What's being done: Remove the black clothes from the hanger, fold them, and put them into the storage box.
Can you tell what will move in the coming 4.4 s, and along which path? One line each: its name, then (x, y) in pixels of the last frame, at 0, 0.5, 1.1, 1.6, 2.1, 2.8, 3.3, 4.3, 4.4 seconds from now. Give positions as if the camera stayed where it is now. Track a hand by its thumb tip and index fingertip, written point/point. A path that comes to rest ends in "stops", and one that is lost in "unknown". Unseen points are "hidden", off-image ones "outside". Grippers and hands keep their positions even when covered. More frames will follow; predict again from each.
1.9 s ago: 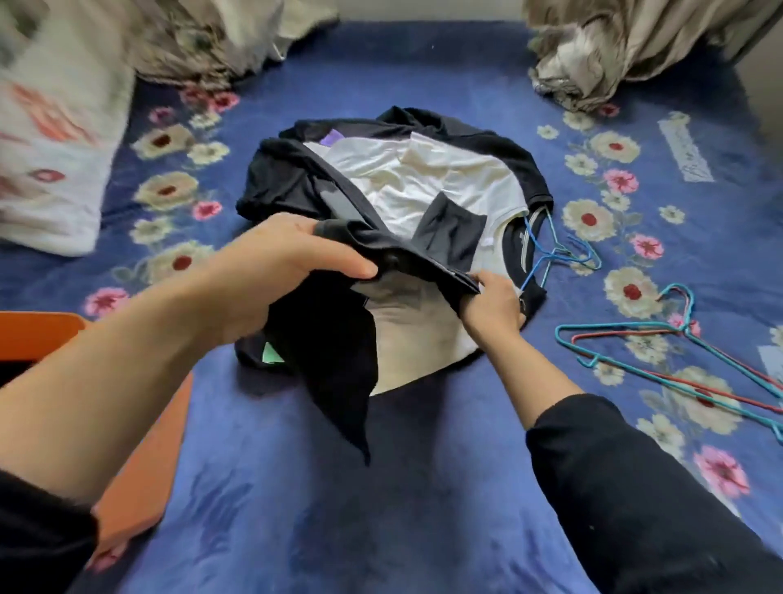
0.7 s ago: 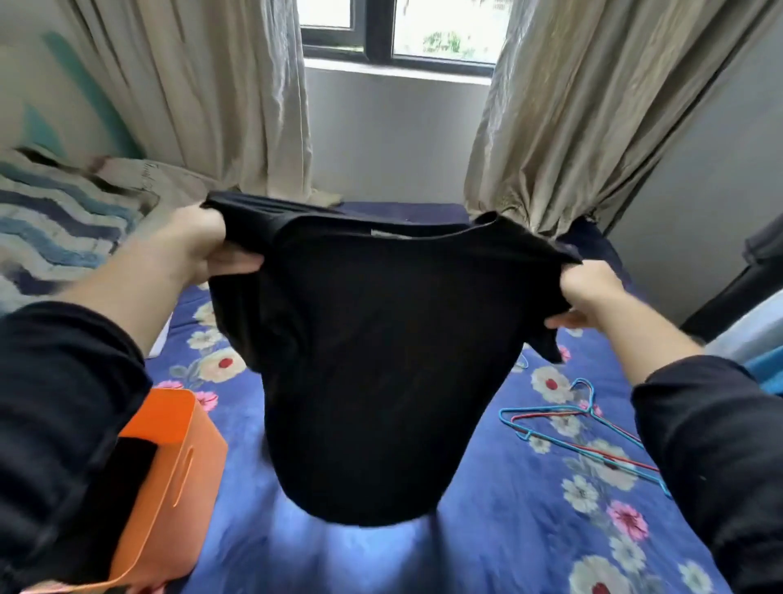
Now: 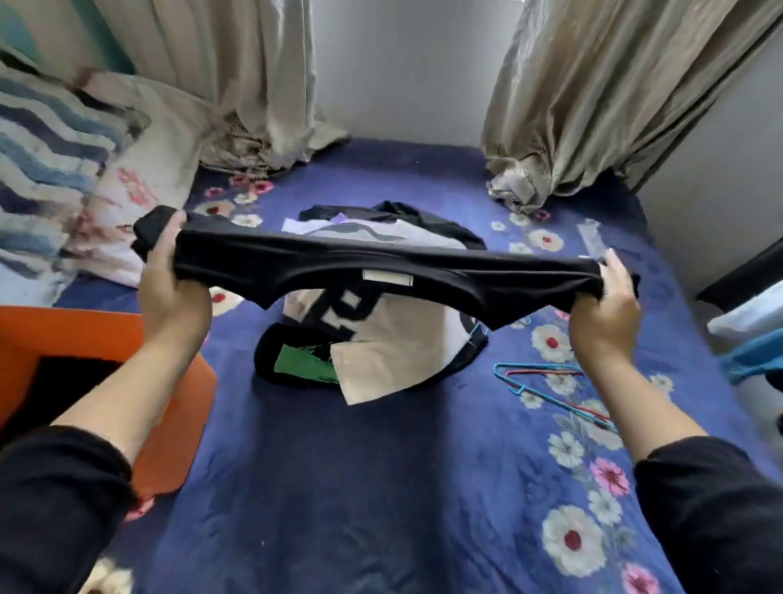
black T-shirt with gray square print: (385, 263) (370, 398) (367, 395) (378, 401) (388, 405) (370, 398) (371, 395) stops
left hand: (194, 262)/(184, 217) (238, 545)/(232, 490) (375, 526)/(367, 475) (431, 561)/(454, 519) (462, 548)/(489, 517) (336, 499)/(352, 483) (250, 452)/(236, 434) (303, 502)/(309, 479) (281, 530)/(298, 490)
right hand: (588, 288)/(583, 260) (502, 510)/(499, 475) (523, 500)/(529, 511) (579, 478)/(582, 477) (525, 454)/(539, 474) (417, 476)/(413, 437) (316, 489)/(324, 444) (355, 482)/(351, 467) (365, 489)/(360, 481)

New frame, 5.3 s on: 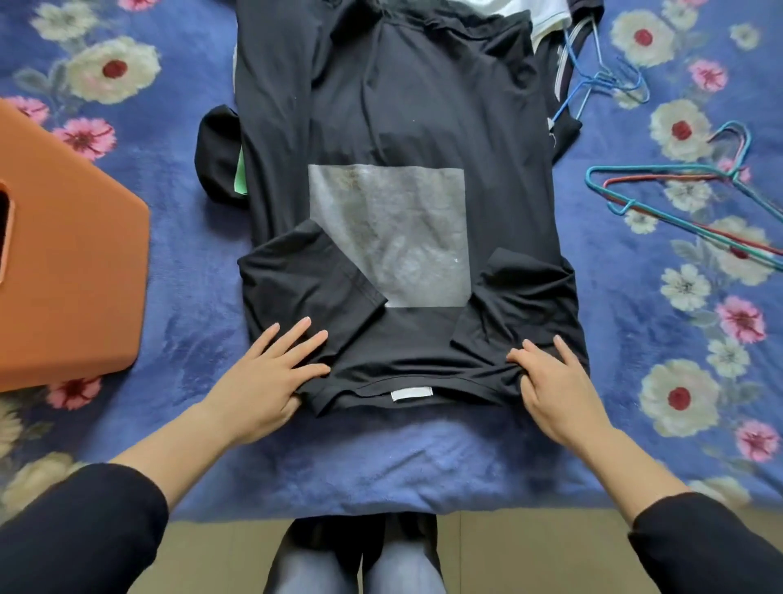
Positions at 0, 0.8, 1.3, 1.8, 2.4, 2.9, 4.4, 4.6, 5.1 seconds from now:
black T-shirt with gray square print: (404, 214) (422, 319) (413, 227) (408, 241) (415, 238) (443, 296) (418, 335) (416, 326) (395, 327)
left hand: (285, 390)/(316, 370) (275, 414)/(282, 399) (268, 130)/(278, 113) (287, 329)/(274, 330) (263, 320)/(258, 331) (168, 285)/(175, 288) (239, 450)/(229, 439) (282, 392)/(260, 356) (404, 380)/(420, 361)
right hand: (530, 370)/(511, 356) (552, 371)/(573, 375) (549, 121)/(559, 116) (549, 308)/(560, 311) (570, 320)/(577, 320) (728, 296)/(749, 286) (596, 423)/(600, 420) (574, 380)/(583, 378) (511, 328)/(512, 310)

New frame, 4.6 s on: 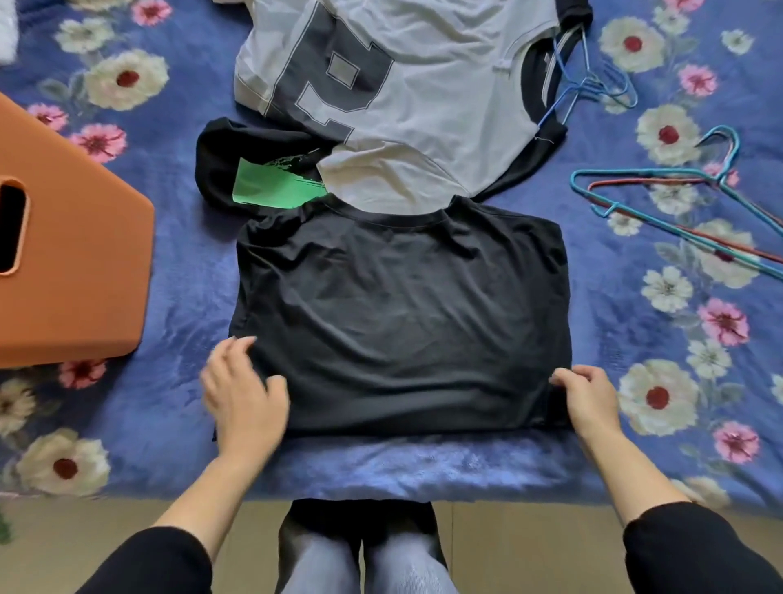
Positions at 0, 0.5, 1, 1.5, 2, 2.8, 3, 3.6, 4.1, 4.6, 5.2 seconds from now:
black T-shirt with gray square print: (401, 321) (375, 319) (326, 315) (318, 317) (312, 328) (309, 320) (311, 321) (312, 314) (311, 318) (320, 368) (314, 290)
left hand: (269, 377)/(250, 344) (384, 370)/(401, 353) (293, 350)/(292, 335) (255, 367)/(248, 358) (245, 340)/(243, 338) (236, 232)/(234, 238) (252, 220)/(243, 230) (289, 293)/(272, 253) (257, 373)/(216, 337) (252, 426)/(228, 361) (257, 301)/(244, 306)
right hand: (549, 375)/(559, 374) (482, 321)/(482, 304) (340, 371)/(336, 347) (340, 438)/(364, 407) (372, 373)/(376, 375) (380, 270)/(382, 263) (383, 252)/(392, 243) (359, 289)/(368, 257) (382, 365)/(400, 365) (410, 404)/(396, 375) (386, 285)/(397, 306)

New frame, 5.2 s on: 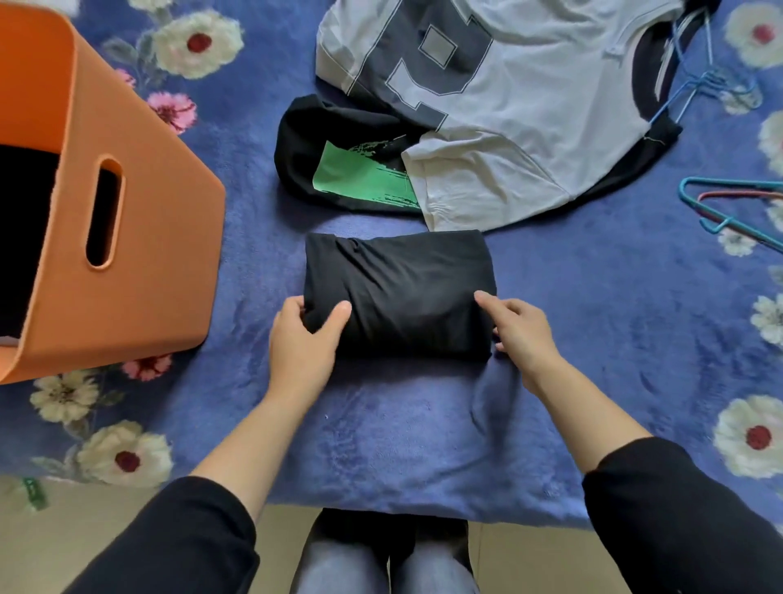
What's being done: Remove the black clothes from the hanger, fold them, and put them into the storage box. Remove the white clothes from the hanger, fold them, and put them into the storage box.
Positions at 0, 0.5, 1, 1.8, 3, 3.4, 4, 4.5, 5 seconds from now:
black T-shirt with gray square print: (398, 294) (409, 301) (414, 287) (440, 335) hidden outside (106, 244) (1, 214) (1, 214)
left hand: (339, 303)/(321, 306) (304, 280)/(315, 303) (322, 206)/(323, 232) (395, 400)/(400, 385) unknown
right hand: (476, 293)/(485, 317) (501, 306)/(502, 319) (508, 238)/(511, 266) (508, 297)/(516, 293) outside outside/(72, 191) (148, 307)/(158, 230) outside (502, 123)/(490, 115)

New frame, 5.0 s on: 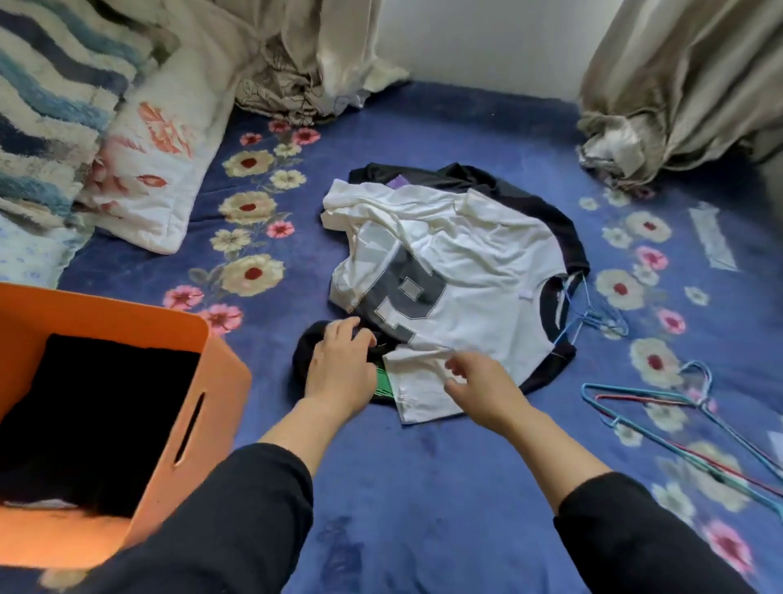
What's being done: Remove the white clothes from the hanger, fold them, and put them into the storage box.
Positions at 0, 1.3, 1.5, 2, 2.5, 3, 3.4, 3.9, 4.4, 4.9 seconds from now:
white T-shirt with gray letters: (447, 282) (453, 290) (450, 290) (454, 288) (464, 285) (452, 315) (533, 261) (529, 358) (605, 124) (481, 359)
thin blue wire hanger: (577, 316) (587, 301) (595, 318) (677, 419) (707, 435) stops
left hand: (361, 358)/(371, 337) (513, 384)/(508, 388) (483, 383)/(481, 386) (508, 356)/(523, 352) (536, 363)/(518, 376) (541, 392)/(533, 372) (494, 283)/(505, 265) (325, 48)/(310, 55) outside (304, 468)/(318, 424)
right hand: (450, 377)/(444, 365) (586, 310)/(586, 309) (624, 313)/(623, 307) (750, 431)/(746, 434) (568, 391)/(592, 358) (603, 346)/(589, 344) outside outside outside (676, 492)/(674, 451)

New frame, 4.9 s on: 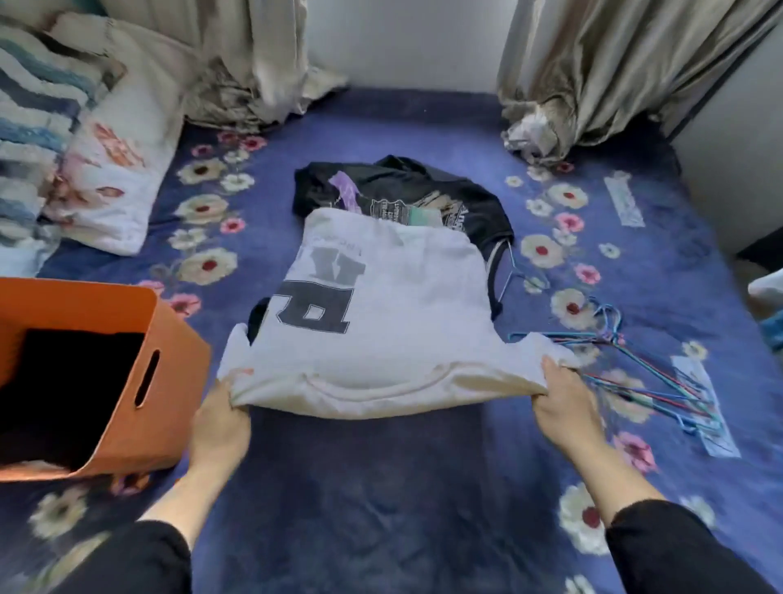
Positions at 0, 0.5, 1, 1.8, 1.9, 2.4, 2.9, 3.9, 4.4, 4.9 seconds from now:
white T-shirt with gray letters: (391, 312) (379, 352) (374, 355) (385, 368) (384, 368) (380, 370) (384, 375) (384, 368) (381, 367) (385, 356)
left hand: (232, 404)/(245, 372) (253, 510)/(237, 463) (442, 477)/(447, 433) (456, 549)/(485, 513) (454, 552)/(480, 522) (325, 479)/(332, 439) (244, 443)/(242, 436) (287, 457)/(297, 434) (254, 525)/(302, 478) (321, 464)/(286, 467)
right hand: (537, 391)/(543, 364) (509, 513)/(498, 484) (534, 423)/(524, 434) (521, 432)/(520, 429) (479, 436)/(471, 432) (446, 474)/(445, 427) (365, 484)/(361, 486) (348, 461)/(346, 414) (433, 578)/(412, 502) (476, 440)/(472, 453)

